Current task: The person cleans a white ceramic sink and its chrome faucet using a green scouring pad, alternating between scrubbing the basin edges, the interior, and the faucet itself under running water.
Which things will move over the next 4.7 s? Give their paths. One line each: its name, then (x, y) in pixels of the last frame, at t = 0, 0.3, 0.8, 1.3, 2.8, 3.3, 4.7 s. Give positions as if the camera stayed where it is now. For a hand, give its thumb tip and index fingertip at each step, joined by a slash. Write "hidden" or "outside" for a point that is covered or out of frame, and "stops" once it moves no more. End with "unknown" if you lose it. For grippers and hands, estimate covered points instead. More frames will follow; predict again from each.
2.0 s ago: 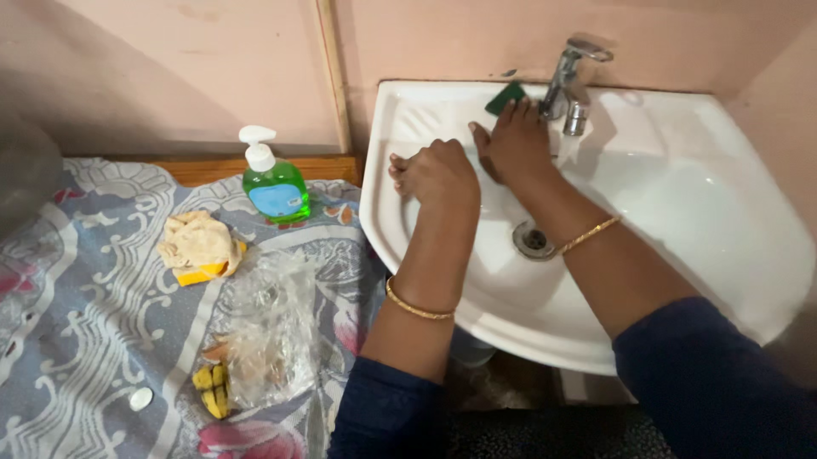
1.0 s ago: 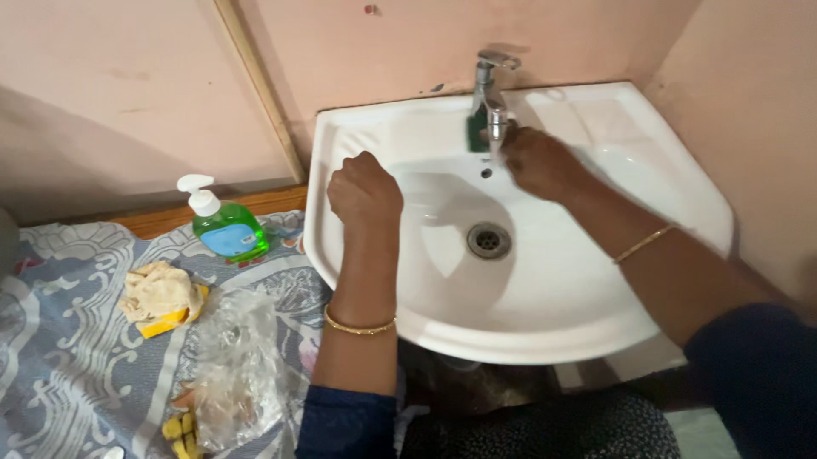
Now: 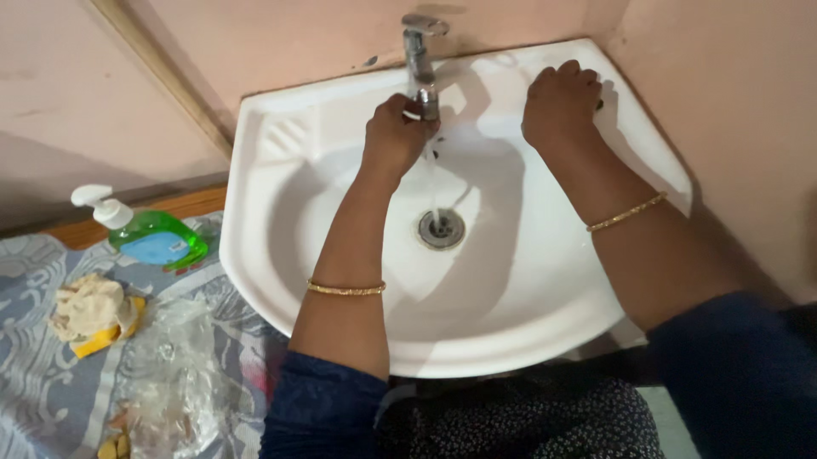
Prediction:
green scouring pad: (595, 101) (449, 163) (424, 180) (421, 192) (427, 164) (457, 153) (473, 139)
left hand: (434, 124)/(420, 115) (421, 145)/(417, 133) (425, 176)/(418, 157) (422, 185)/(434, 172) (432, 147)/(440, 146) (460, 165)/(451, 154) (472, 139)/(470, 156)
right hand: (541, 110)/(558, 87) (467, 153)/(461, 136) (434, 157)/(430, 150) unknown

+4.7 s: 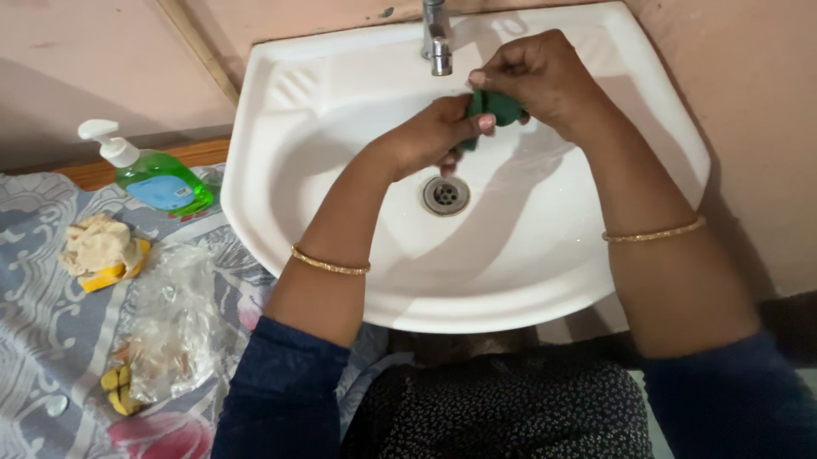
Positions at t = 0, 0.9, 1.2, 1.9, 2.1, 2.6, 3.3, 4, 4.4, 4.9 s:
green scouring pad: (493, 110) (491, 87) (481, 77) (485, 107) (482, 108) (475, 112) (482, 90) (471, 91) (423, 103) (180, 93)
left hand: (491, 109)/(487, 128) (503, 105)/(482, 91) (490, 91)/(475, 96) (489, 119)/(496, 132) (490, 120)/(484, 135) (478, 128)/(464, 117) (475, 115)/(464, 88) (470, 93)/(449, 93) (422, 109)/(404, 60) (195, 93)/(180, 103)
right hand: (474, 75)/(482, 88) (485, 66)/(509, 77) (483, 66)/(478, 56) (480, 78)/(482, 92) (476, 85)/(486, 107) (467, 78)/(499, 116) (476, 61)/(479, 86) (481, 73)/(475, 36) (486, 65)/(485, 49) (291, 199)/(293, 186)

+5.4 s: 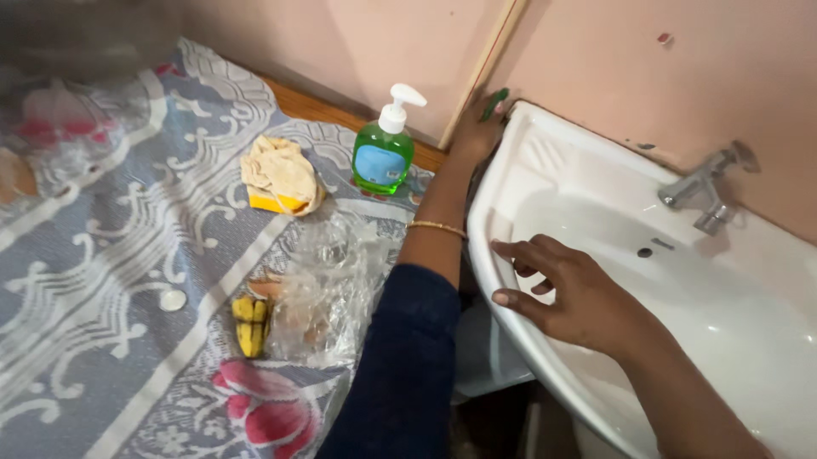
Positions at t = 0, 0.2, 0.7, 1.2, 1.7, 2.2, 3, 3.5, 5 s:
green scouring pad: (493, 103) (507, 104) (512, 129) (484, 193) (505, 155) (506, 127) (469, 196) (463, 241) (494, 151)
left hand: (503, 104)/(499, 94) (512, 107)/(507, 99) (498, 108)/(520, 113) (471, 175)/(489, 164) (492, 131)/(506, 129) (491, 110)/(510, 108) (439, 184)/(477, 183) (466, 264)/(451, 220) (489, 132)/(486, 125)
right hand: (489, 297)/(489, 241) (487, 301)/(490, 246) (489, 301)/(492, 250) (485, 301)/(495, 261) (481, 324)/(488, 261) (486, 316)/(495, 256) (490, 315)/(496, 260) (491, 321)/(500, 271) (503, 301)/(513, 284)

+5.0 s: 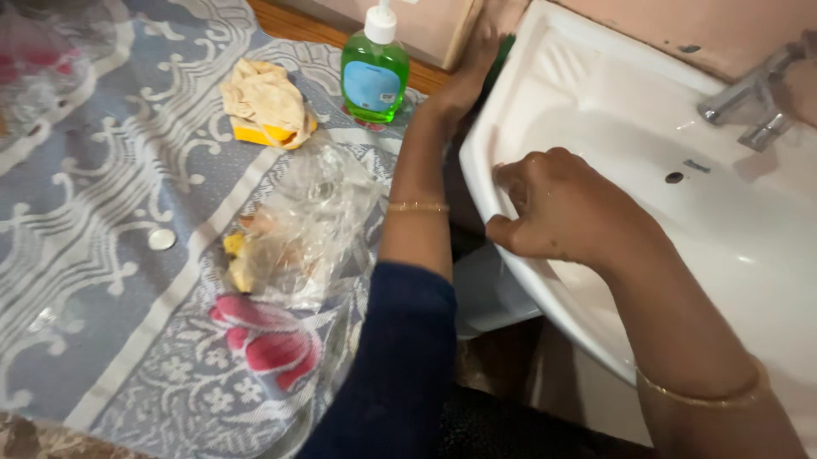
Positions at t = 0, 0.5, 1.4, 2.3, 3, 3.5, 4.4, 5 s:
green scouring pad: (500, 61) (471, 138) (745, 179) (736, 179) (735, 190) (760, 173) (733, 214) (692, 178)
left hand: (493, 35)/(492, 30) (462, 160)/(447, 113) (775, 160)/(697, 99) (743, 158)/(712, 193) (740, 190)/(712, 211) (741, 161)/(724, 198) (759, 216)/(726, 239) (681, 196)/(675, 187)
right hand: (505, 227)/(516, 209) (504, 167)/(500, 168) (816, 167)/(772, 150) (759, 155)/(770, 159) (751, 166)/(753, 180) (798, 193)/(773, 135) (749, 172)/(743, 194) (692, 154)/(684, 173)

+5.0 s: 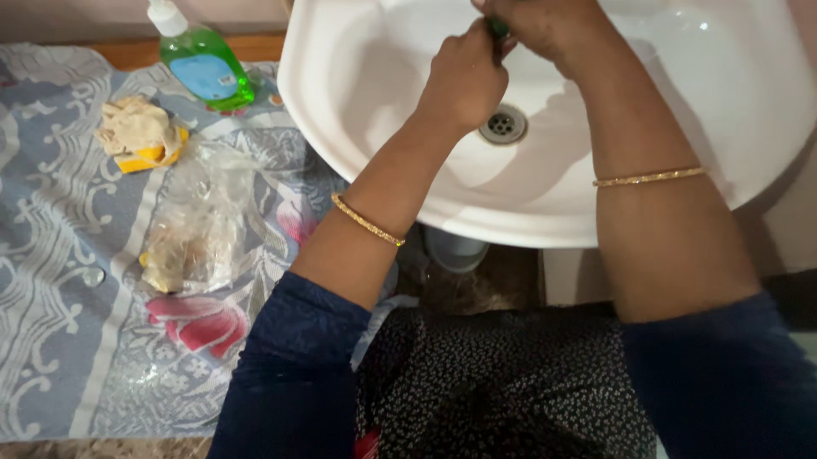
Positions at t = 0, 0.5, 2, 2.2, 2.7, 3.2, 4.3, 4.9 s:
green scouring pad: (498, 27) (492, 24) (450, 5) outside (256, 100) (374, 217) (347, 209) hidden
left hand: (497, 49)/(495, 42) (486, 50)/(487, 34) (476, 17)/outside outside (260, 97)/(248, 92) (425, 207)/(344, 210) (397, 199)/(338, 198) (338, 185)/(387, 140)

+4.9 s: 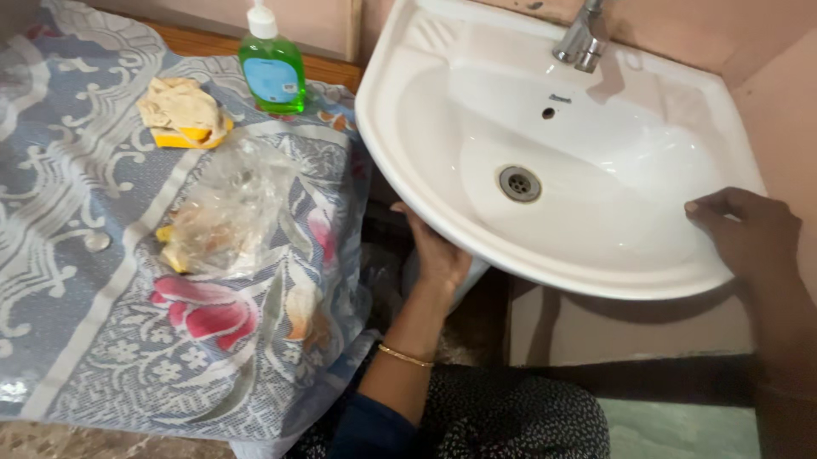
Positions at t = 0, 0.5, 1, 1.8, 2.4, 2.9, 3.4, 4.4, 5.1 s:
green scouring pad: hidden hidden (421, 225) (505, 269) (562, 287) (554, 287) (544, 288) (582, 290) hidden
left hand: (390, 206)/(434, 176) (412, 240)/(469, 212) (386, 240)/(403, 204) (565, 292)/(466, 258) (613, 306)/(508, 272) (568, 299)/(538, 272) (559, 296)/(548, 289) (591, 236)/(544, 262) (585, 227)/(559, 232)
right hand: (691, 211)/(700, 211) (688, 208)/(701, 207) (685, 209)/(699, 210) (685, 207)/(697, 207) (707, 205)/(712, 203) (551, 318)/(565, 299) (548, 305)/(547, 301) (566, 303)/(572, 303) (696, 249)/(675, 235)

